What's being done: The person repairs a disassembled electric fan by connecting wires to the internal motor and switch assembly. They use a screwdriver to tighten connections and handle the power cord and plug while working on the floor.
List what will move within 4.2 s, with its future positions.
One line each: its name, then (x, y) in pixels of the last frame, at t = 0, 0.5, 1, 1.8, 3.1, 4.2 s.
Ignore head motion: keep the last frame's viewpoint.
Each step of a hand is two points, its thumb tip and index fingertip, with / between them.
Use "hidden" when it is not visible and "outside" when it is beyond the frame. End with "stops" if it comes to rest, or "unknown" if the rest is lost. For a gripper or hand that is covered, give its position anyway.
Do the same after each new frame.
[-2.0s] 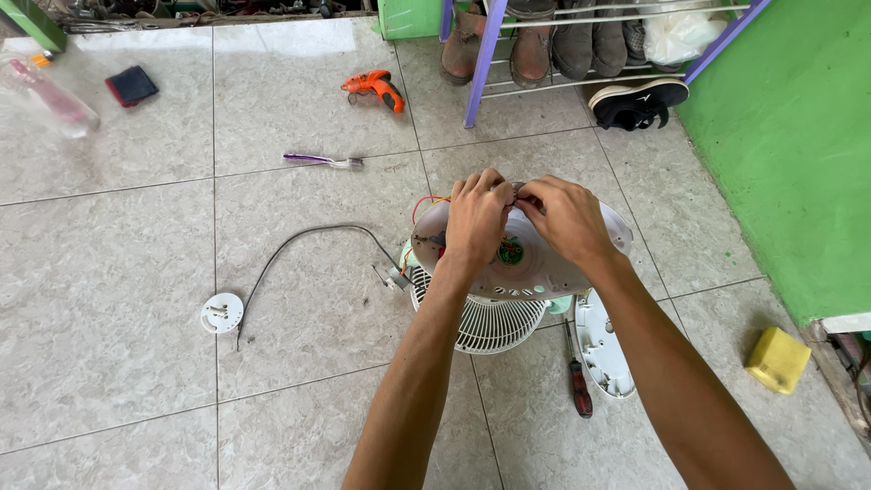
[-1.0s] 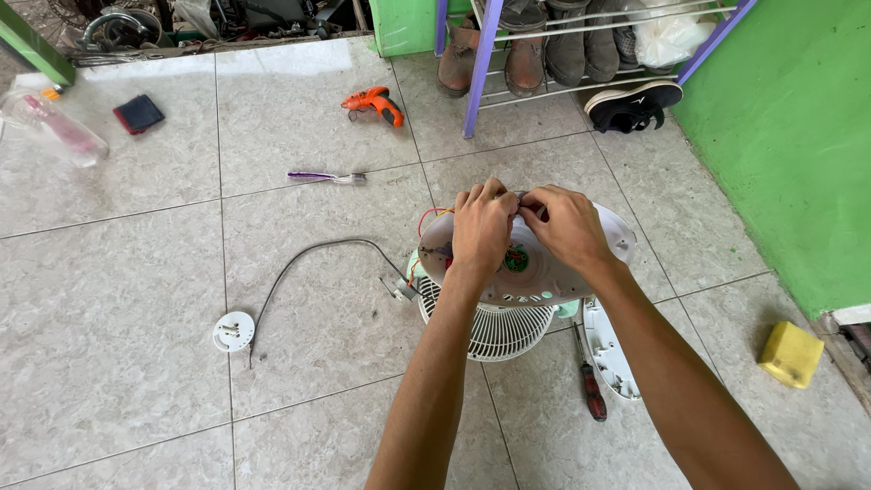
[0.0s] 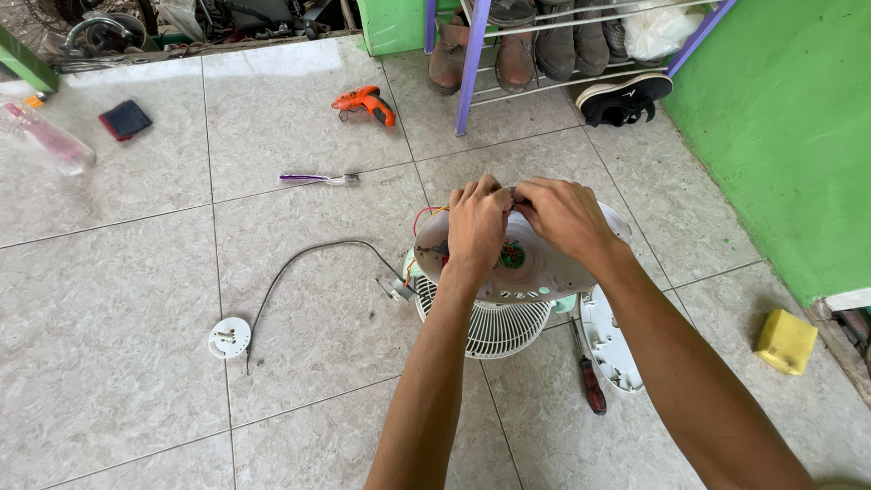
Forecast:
red and black screwdriver: (591, 378) (591, 378) (591, 378) (591, 378) (597, 363) (654, 321)
left hand: (501, 209)/(506, 209) (501, 210)/(504, 203) (508, 226)/(507, 199) (681, 318)/(703, 297) (595, 347)/(611, 334) (650, 339)/(633, 326)
right hand: (519, 206)/(521, 203) (515, 215)/(521, 206) (545, 218)/(545, 203) (705, 328)/(735, 296) (603, 381)/(612, 369) (662, 343)/(670, 325)

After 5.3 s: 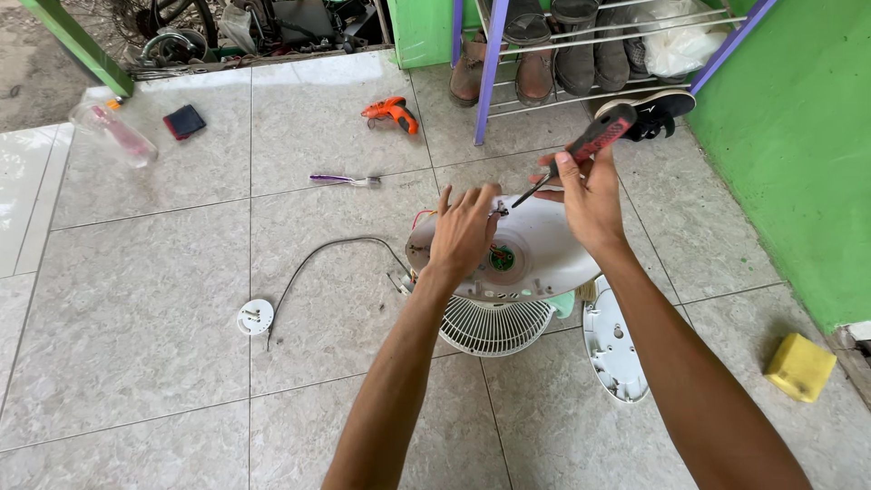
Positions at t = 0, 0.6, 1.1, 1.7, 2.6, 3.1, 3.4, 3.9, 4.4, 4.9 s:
red and black screwdriver: (582, 147) (522, 145) (525, 147) (536, 155) (512, 158) (498, 156) (524, 154) (534, 166) (519, 161) (516, 161)
left hand: (496, 214)/(499, 191) (497, 214)/(499, 214) stops
right hand: (563, 152)/(568, 147) (510, 162)/(523, 132) (513, 163)/(532, 131) (530, 155)/(550, 140) (508, 161)/(531, 151) (491, 173)/(504, 155) (505, 165)/(523, 152) (508, 186)/(543, 179) (519, 188)/(523, 172) (502, 197)/(513, 179)

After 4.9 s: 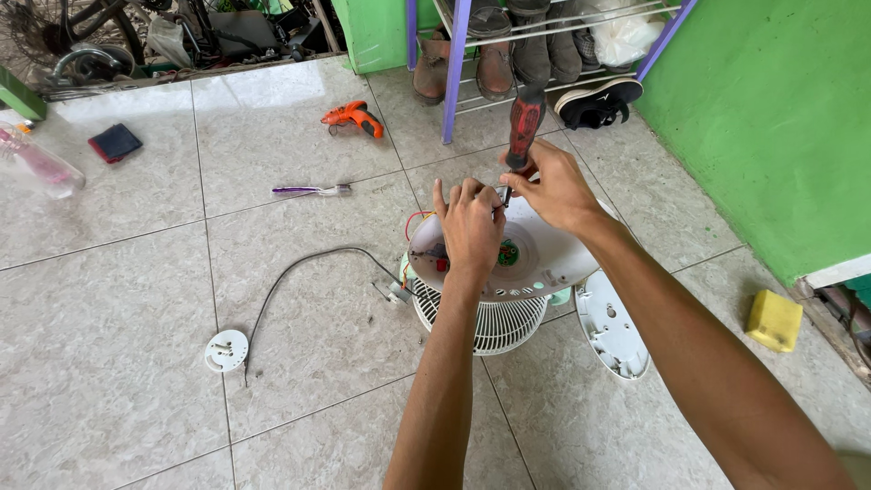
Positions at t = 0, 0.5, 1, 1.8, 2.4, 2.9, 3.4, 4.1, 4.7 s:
red and black screwdriver: (521, 139) (539, 139) (532, 138) (539, 141) (545, 141) (545, 145) (540, 145) (534, 157) (538, 152)
right hand: (502, 183)/(510, 163) (508, 184)/(509, 178) (506, 186)/(514, 182) (511, 193)/(513, 189) (511, 193)/(504, 190) (507, 196)/(519, 193) (512, 196)/(512, 191) (509, 202)/(506, 195) (507, 195)/(518, 192)

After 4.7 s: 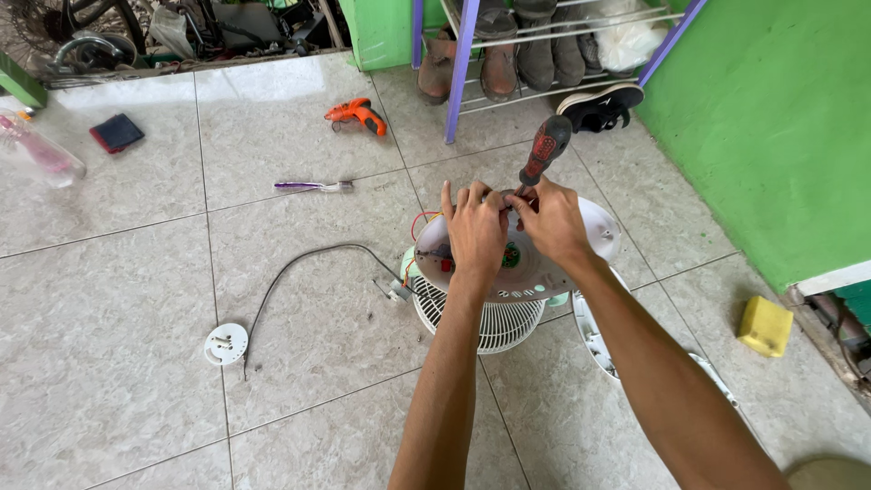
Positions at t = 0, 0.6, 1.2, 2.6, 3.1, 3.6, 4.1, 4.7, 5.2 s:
red and black screwdriver: (542, 155) (582, 157) (533, 174) (389, 313) (427, 317) (432, 318) (435, 318) (423, 334) (423, 342)
left hand: (499, 210)/(500, 203) (501, 226)/(497, 205) (461, 240)/(461, 232) (360, 333)/(356, 327) (409, 349)/(403, 339) (427, 346)/(421, 336) (417, 330)/(415, 329) (379, 320)/(381, 314) (384, 281)/(381, 285)
right hand: (510, 197)/(521, 194) (531, 191)/(522, 195) (476, 217)/(467, 222) (388, 326)/(389, 321) (420, 324)/(425, 318) (423, 326)/(430, 315) (423, 325)/(431, 318) (408, 342)/(413, 337) (402, 338)/(397, 334)

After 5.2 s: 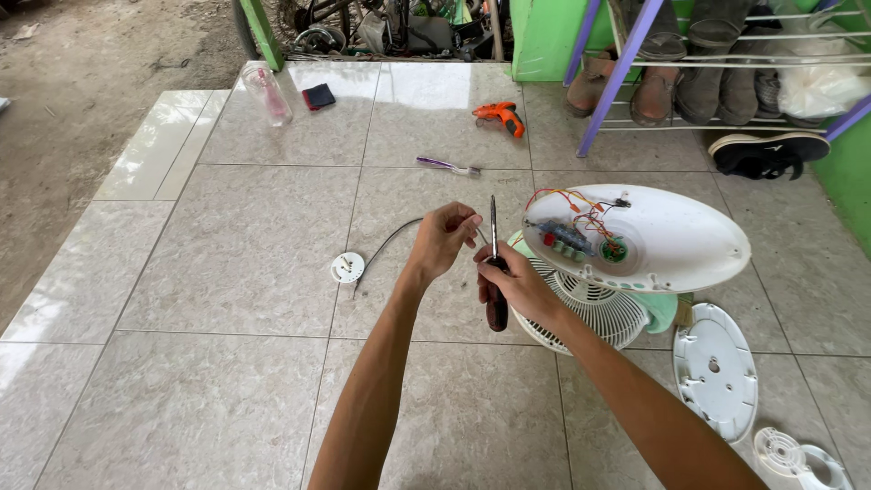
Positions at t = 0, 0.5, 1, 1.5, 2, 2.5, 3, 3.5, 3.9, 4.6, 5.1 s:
red and black screwdriver: (497, 275) (598, 245) (654, 240) (694, 197) (678, 165) (688, 152) (652, 147) (633, 149) stops
disassembled electric fan: (612, 261) (612, 261) (591, 249) (587, 248) (588, 248) (589, 244) (592, 244) stops
left hand: (479, 218)/(475, 224) (566, 181)/(567, 179) (598, 185)/(601, 178) (602, 192)/(605, 184) (598, 200)/(597, 194) (593, 193)/(595, 188) (595, 191)/(599, 187) (596, 193)/(598, 185) (594, 187)/(597, 181) (582, 171)/(581, 164) (602, 175)/(599, 168)
right hand: (480, 265)/(477, 263) (587, 217)/(573, 212) (656, 198)/(635, 208) (685, 198)/(639, 183) (667, 188)/(649, 206) (666, 172)/(645, 190) (643, 165)/(634, 184) (630, 169)/(623, 180) (633, 172)/(628, 187) (640, 164)/(636, 175) (639, 168)/(633, 179)

